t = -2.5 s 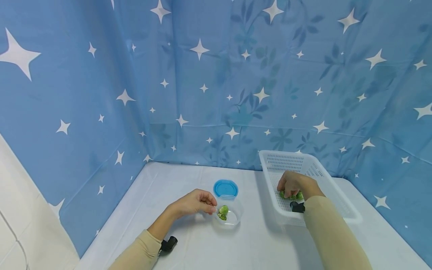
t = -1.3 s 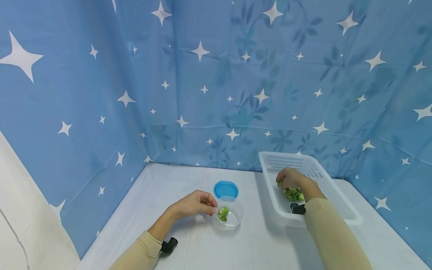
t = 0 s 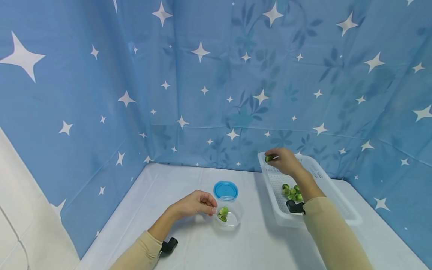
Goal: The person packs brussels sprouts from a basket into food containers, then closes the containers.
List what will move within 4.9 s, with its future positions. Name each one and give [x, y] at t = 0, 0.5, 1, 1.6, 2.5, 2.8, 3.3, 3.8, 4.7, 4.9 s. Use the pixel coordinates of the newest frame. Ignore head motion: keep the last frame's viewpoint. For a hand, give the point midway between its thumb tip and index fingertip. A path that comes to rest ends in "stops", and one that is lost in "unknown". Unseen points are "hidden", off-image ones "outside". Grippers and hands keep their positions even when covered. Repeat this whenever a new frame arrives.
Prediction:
dark green brussels sprout half: [269, 159] [259, 159] [249, 160] [239, 172] [236, 184] [235, 190] [232, 198] [231, 202] [229, 211] [229, 214]
right hand: [270, 160] [261, 159] [250, 163] [241, 173] [238, 187] [236, 191] [233, 200] [232, 204] [231, 212] [231, 214]

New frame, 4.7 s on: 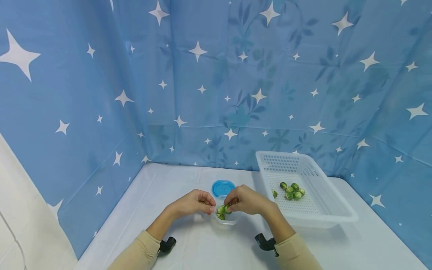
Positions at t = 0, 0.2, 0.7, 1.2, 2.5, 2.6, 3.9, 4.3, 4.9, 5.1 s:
dark green brussels sprout half: [227, 209] [228, 212] [228, 216] stops
right hand: [229, 210] [229, 213] [229, 217] [229, 220] [228, 219] [228, 218] [227, 206] [227, 190] [245, 171] [254, 165]

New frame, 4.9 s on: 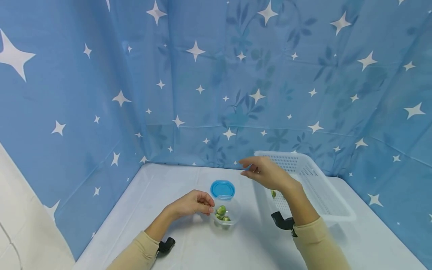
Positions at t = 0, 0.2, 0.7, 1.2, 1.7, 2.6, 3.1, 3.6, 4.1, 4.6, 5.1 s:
green brussels sprout half: [293, 186] [293, 186] [293, 186] [293, 186] [293, 186] [293, 186] [293, 186] [294, 187] [293, 186] [291, 180] [280, 167]
right hand: [243, 171] [253, 165] [271, 160] [281, 165] [288, 170] [292, 179] [294, 184] [297, 187] [297, 185] [295, 179] [283, 165]

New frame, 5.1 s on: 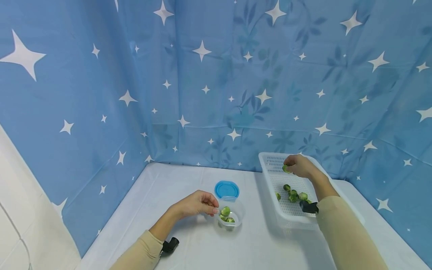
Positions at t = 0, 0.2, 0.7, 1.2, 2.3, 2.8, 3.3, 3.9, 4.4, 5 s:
green brussels sprout half: [286, 169] [282, 165] [269, 162] [256, 163] [239, 179] [236, 187] [234, 192] [233, 204] [232, 212] [233, 214]
right hand: [289, 167] [284, 163] [271, 160] [258, 163] [241, 180] [238, 187] [237, 192] [236, 205] [235, 211] [234, 215]

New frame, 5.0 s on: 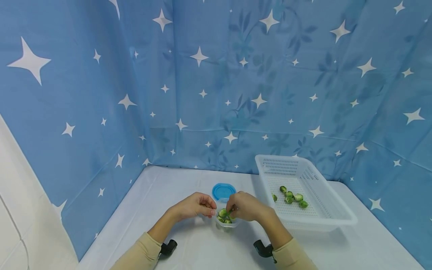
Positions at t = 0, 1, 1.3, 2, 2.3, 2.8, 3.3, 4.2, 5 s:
right hand: [232, 216] [232, 215] [231, 215] [238, 194] [249, 184] [264, 174] [276, 169] [290, 172] [295, 186]

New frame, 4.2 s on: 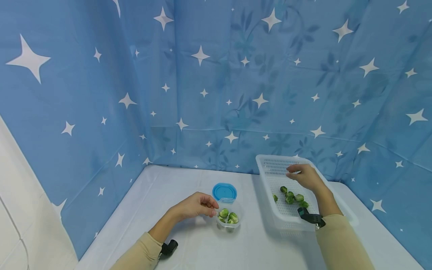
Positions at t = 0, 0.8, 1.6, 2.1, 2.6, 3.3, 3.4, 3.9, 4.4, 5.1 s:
pale green brussels sprout half: [300, 198] [300, 198] [299, 198] [297, 198] [297, 195] [289, 179] [286, 177] [273, 167] [260, 167] [249, 170]
right hand: [290, 173] [296, 186] [301, 196] [302, 198] [301, 193] [293, 180] [291, 178] [277, 168] [264, 168] [252, 172]

